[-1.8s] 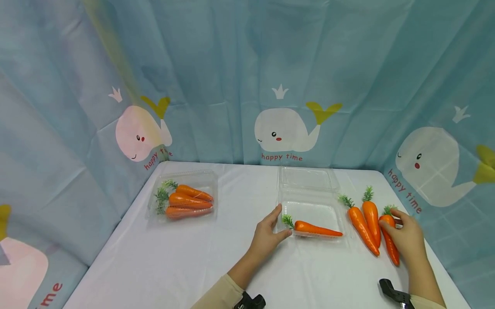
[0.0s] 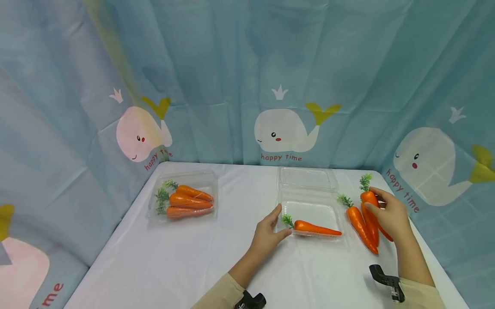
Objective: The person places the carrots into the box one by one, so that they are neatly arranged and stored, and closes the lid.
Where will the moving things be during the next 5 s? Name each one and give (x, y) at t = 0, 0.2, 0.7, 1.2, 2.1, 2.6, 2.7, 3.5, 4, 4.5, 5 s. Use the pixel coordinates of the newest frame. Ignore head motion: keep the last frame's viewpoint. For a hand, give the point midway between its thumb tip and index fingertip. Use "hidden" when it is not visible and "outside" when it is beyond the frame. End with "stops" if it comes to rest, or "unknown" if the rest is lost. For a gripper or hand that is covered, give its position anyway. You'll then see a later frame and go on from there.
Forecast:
orange toy carrot: (374, 210) (363, 203) (338, 196) (320, 198) (311, 212) (310, 216) stops
right hand: (365, 196) (354, 192) (326, 187) (307, 194) (295, 208) (294, 212) (294, 212) (295, 212) (308, 211) (330, 216) (342, 215)

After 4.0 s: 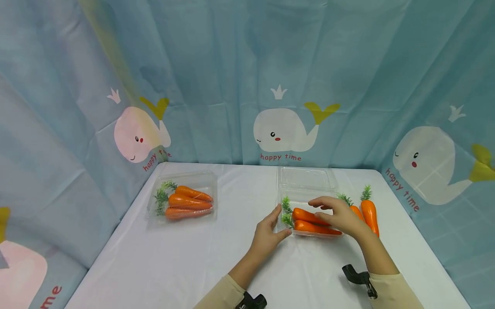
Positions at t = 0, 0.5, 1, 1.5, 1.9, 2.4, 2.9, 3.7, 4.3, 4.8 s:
orange toy carrot: (370, 216) (370, 216) (370, 216) (370, 216) (370, 216) (372, 218) (376, 218) (375, 216) (368, 204) (353, 197)
right hand: (308, 211) (330, 215) (342, 214) (359, 214) (369, 215) (371, 217) (376, 220) (377, 219) (369, 207) (353, 201)

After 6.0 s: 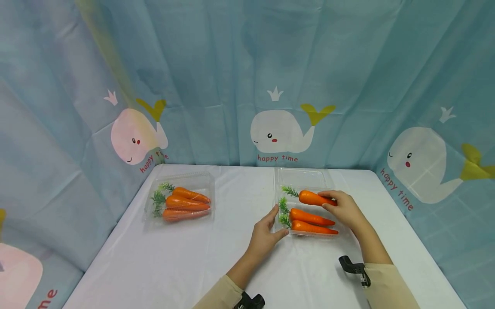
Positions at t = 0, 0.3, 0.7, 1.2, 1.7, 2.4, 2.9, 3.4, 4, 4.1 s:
orange toy carrot: (316, 200) (312, 202) (310, 204) stops
right hand: (317, 201) (311, 203) (308, 205) (307, 206) (306, 208) (313, 206) (327, 205) (343, 204) (350, 208) (350, 209)

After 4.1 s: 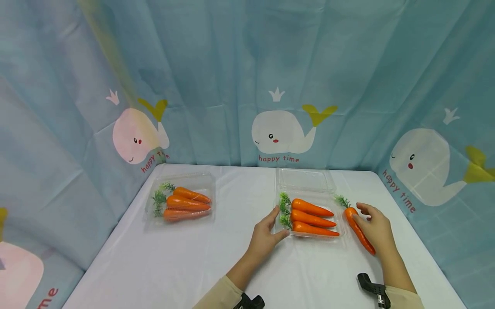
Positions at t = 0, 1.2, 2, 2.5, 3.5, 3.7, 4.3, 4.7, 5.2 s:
orange toy carrot: (358, 228) (359, 227) (364, 212) (348, 205) (322, 202) (317, 205) (316, 211) (314, 218) (314, 218)
right hand: (352, 211) (353, 214) (356, 204) (340, 200) (309, 198) (305, 201) (303, 208) (299, 214) (298, 217)

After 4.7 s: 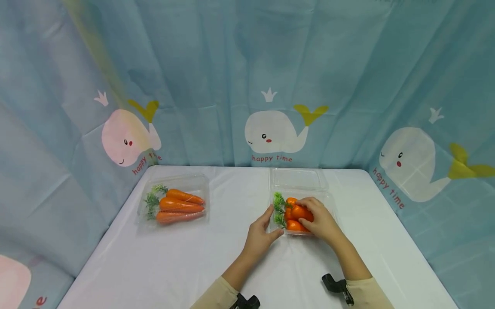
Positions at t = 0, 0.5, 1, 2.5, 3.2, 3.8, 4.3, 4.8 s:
left hand: (274, 219) (274, 219) (271, 217) (260, 183) (267, 185) (267, 185) (268, 183) (270, 174)
right hand: (293, 213) (292, 216) (295, 215) (333, 187) (328, 190) (327, 191) (329, 188) (332, 177)

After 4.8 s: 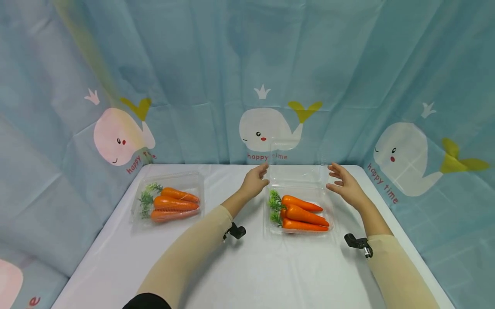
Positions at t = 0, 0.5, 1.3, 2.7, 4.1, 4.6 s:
left hand: (264, 172) (264, 163) (266, 174) (263, 190) (259, 199) (259, 200)
right hand: (326, 174) (332, 167) (338, 181) (333, 196) (323, 206) (323, 208)

